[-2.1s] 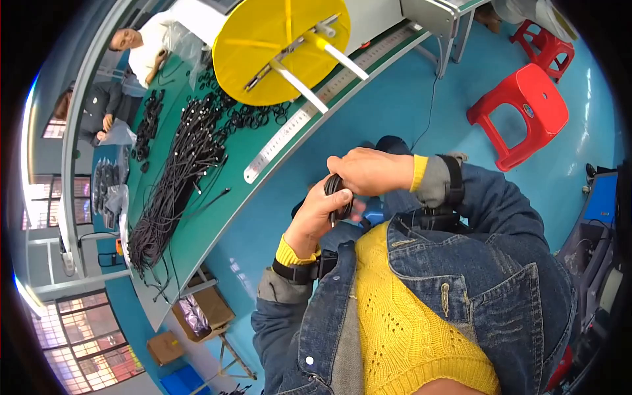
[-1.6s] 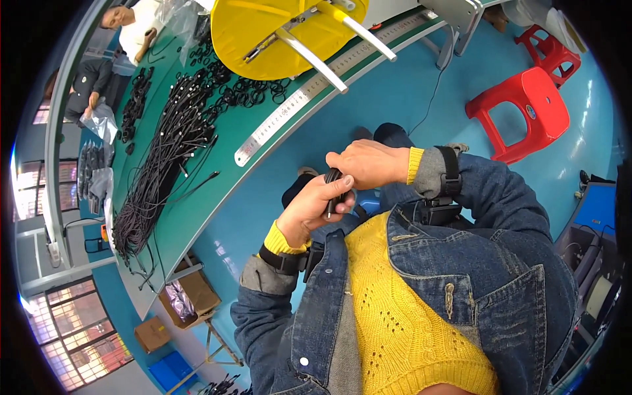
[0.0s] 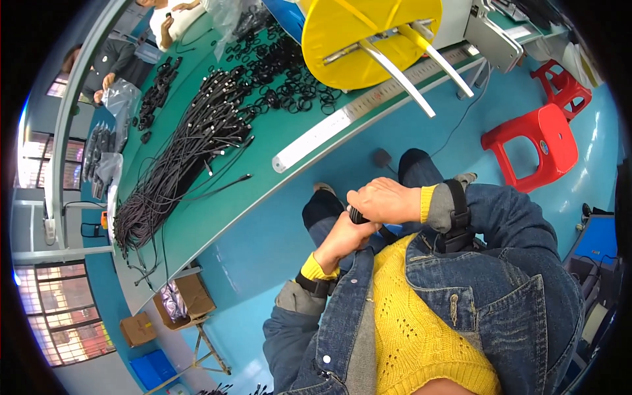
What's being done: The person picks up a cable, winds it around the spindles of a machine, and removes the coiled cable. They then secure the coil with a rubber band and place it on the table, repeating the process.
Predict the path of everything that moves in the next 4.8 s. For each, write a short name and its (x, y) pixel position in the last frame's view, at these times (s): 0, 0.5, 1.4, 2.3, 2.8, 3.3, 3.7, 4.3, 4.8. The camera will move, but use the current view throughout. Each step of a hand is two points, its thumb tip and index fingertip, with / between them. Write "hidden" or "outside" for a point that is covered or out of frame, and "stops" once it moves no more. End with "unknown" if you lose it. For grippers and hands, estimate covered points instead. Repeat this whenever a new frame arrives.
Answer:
black cable: (357, 214) (324, 195) (333, 197) (341, 199) (345, 200) (343, 203) (345, 208) (141, 171) (128, 151)
black cable: hidden hidden hidden hidden hidden hidden (217, 179) (217, 179) (197, 199)
left hand: (377, 222)/(372, 227) (340, 191)/(340, 193) (356, 197)/(361, 197) (377, 219)/(376, 202) (362, 206)/(366, 196) (356, 205)/(365, 203) (362, 208)/(365, 214) (147, 158)/(149, 158) (193, 204)/(191, 197)
right hand: (366, 210)/(365, 201) (322, 114)/(327, 109) (375, 189)/(372, 185) (337, 211)/(351, 193) (332, 184)/(348, 182) (329, 183)/(352, 190) (326, 199)/(349, 194) (383, 197)/(389, 196) (386, 197)/(392, 195)

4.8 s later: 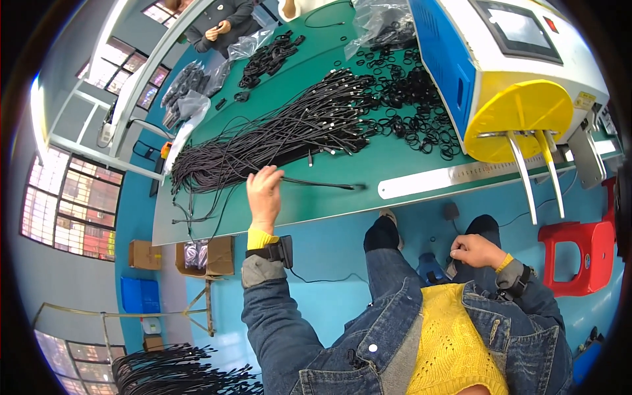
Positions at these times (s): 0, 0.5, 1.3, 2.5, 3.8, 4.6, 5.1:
black cable: (291, 181) (437, 236) (523, 154) (517, 161) (529, 169) (532, 180) (509, 241)
left hand: (283, 183)/(285, 175) (403, 248)/(418, 238) (501, 178)/(499, 165) (498, 180)/(501, 164) (527, 183)/(523, 136) (532, 195)/(529, 173) (508, 255)/(507, 237)
right hand: (454, 254)/(458, 254) (514, 273)/(512, 240) (555, 182)/(560, 174) (507, 233)/(509, 239) (529, 187)/(546, 145) (529, 188)/(546, 167) (507, 247)/(519, 237)

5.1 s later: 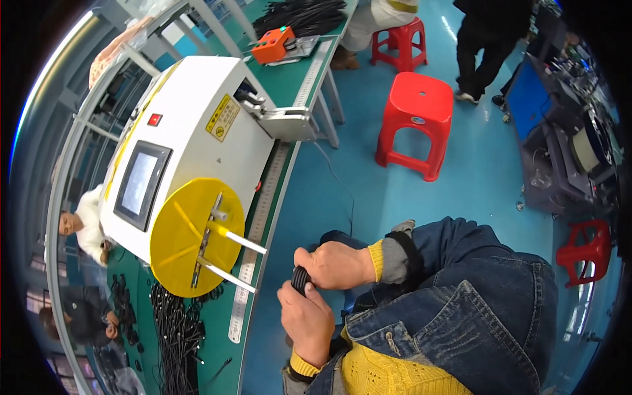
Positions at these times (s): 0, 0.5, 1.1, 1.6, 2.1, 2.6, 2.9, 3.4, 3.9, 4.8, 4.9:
black cable: (300, 280) (302, 316) (304, 320) (306, 329) (259, 340) (201, 293) (193, 304) (198, 309) (198, 324) (282, 334) (291, 334)
black rubber band: hidden hidden hidden hidden hidden hidden hidden (217, 304) (228, 307) (280, 325) hidden
left hand: (309, 289)/(293, 284) (289, 309)/(303, 298) (316, 319)/(321, 317) (319, 330)/(323, 328) (266, 334)/(268, 334) (214, 290)/(212, 291) (200, 302)/(198, 303) (210, 301)/(206, 303) (209, 319)/(202, 316) (298, 337)/(294, 329) (310, 334)/(304, 325)
right hand: (308, 280)/(305, 265) (296, 312)/(292, 300) (303, 319)/(300, 316) (310, 323)/(307, 322) (223, 289)/(222, 284) (221, 288)/(221, 283) (213, 294)/(216, 291) (214, 298)/(217, 296) (226, 308)/(232, 309) (288, 323)/(269, 323) (295, 330)/(275, 331)

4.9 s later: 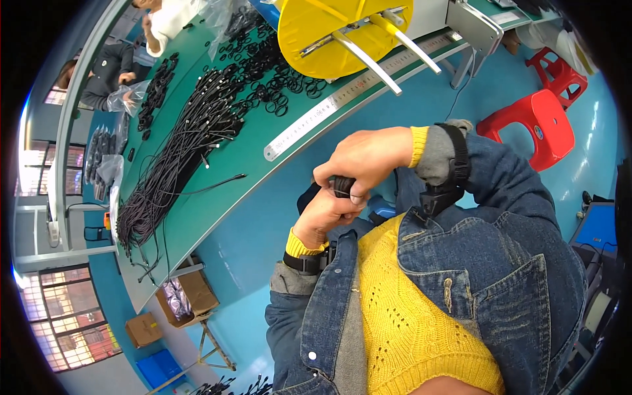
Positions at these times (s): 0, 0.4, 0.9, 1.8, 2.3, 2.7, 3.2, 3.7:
black cable: (342, 186) (323, 185) (343, 193) (183, 137) (135, 124) (133, 124) hidden hidden
black cable: hidden hidden hidden hidden hidden (184, 173) (310, 155) (367, 49)
left hand: (362, 200)/(360, 187) (324, 188)/(341, 179) (325, 172)/(355, 188) (365, 190)/(357, 187) (139, 142)/(149, 141) (187, 170)/(184, 171) (303, 160)/(301, 159) (354, 65)/(354, 60)
right hand: (352, 184)/(330, 171) (346, 169)/(344, 162) (345, 183)/(349, 168) (336, 183)/(342, 172) (351, 201)/(360, 200) (357, 204)/(361, 201) (388, 133)/(389, 99) (423, 60)/(425, 45)

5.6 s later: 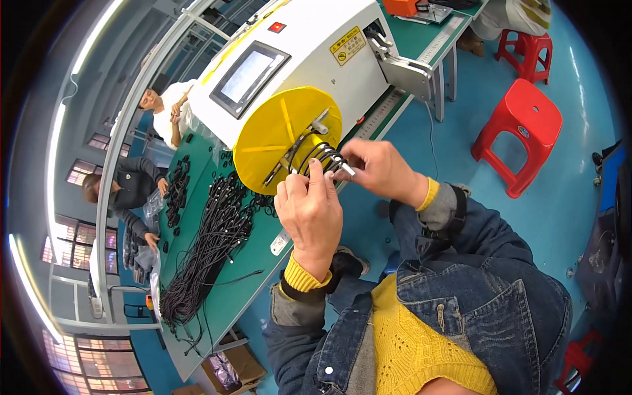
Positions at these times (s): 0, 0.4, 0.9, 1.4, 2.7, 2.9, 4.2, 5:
black cable: (322, 158) (319, 160) (331, 161) (372, 207) (348, 268) (326, 268) (287, 265) (324, 267)
black rubber band: hidden hidden hidden hidden hidden hidden (303, 263) (329, 257)
left hand: (325, 183)/(308, 160) (323, 179)/(287, 157) (331, 174)/(315, 167) (368, 218)/(353, 218) (363, 274)/(361, 276) (342, 269)/(342, 272) (301, 259)/(295, 255) (346, 274)/(342, 264)
right hand: (340, 177)/(342, 152) (333, 173)/(321, 125) (334, 164)/(333, 142) (368, 201)/(368, 189) (352, 266)/(346, 261) (333, 266)/(325, 263) (310, 264)/(312, 268) (340, 267)/(335, 258)

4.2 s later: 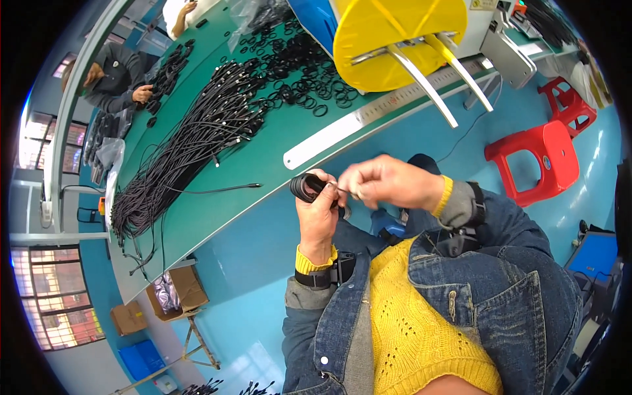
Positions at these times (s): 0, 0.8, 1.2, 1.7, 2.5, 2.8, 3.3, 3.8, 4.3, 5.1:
black cable: (309, 188) (354, 202) (356, 209) (358, 216) (355, 218) (343, 212) (338, 215) (342, 215) (246, 164) (142, 109)
black rubber band: (344, 191) (367, 193) hidden hidden hidden hidden hidden hidden hidden hidden
left hand: (332, 184)/(324, 177) (382, 220)/(378, 206) (388, 219)/(386, 206) (344, 194)/(368, 184) (354, 212)/(366, 200) (345, 214)/(355, 211) (337, 223)/(353, 217) (341, 229)/(352, 217) (372, 227)/(369, 218) (154, 151)/(158, 146)
right hand: (355, 194)/(354, 201) (379, 209)/(371, 196) (351, 215)/(365, 196) (367, 231)/(345, 190) (362, 240)/(336, 195) (366, 238)/(340, 190) (358, 202)/(345, 180) (348, 216)/(345, 203) (334, 215)/(349, 200) (386, 208)/(391, 208)

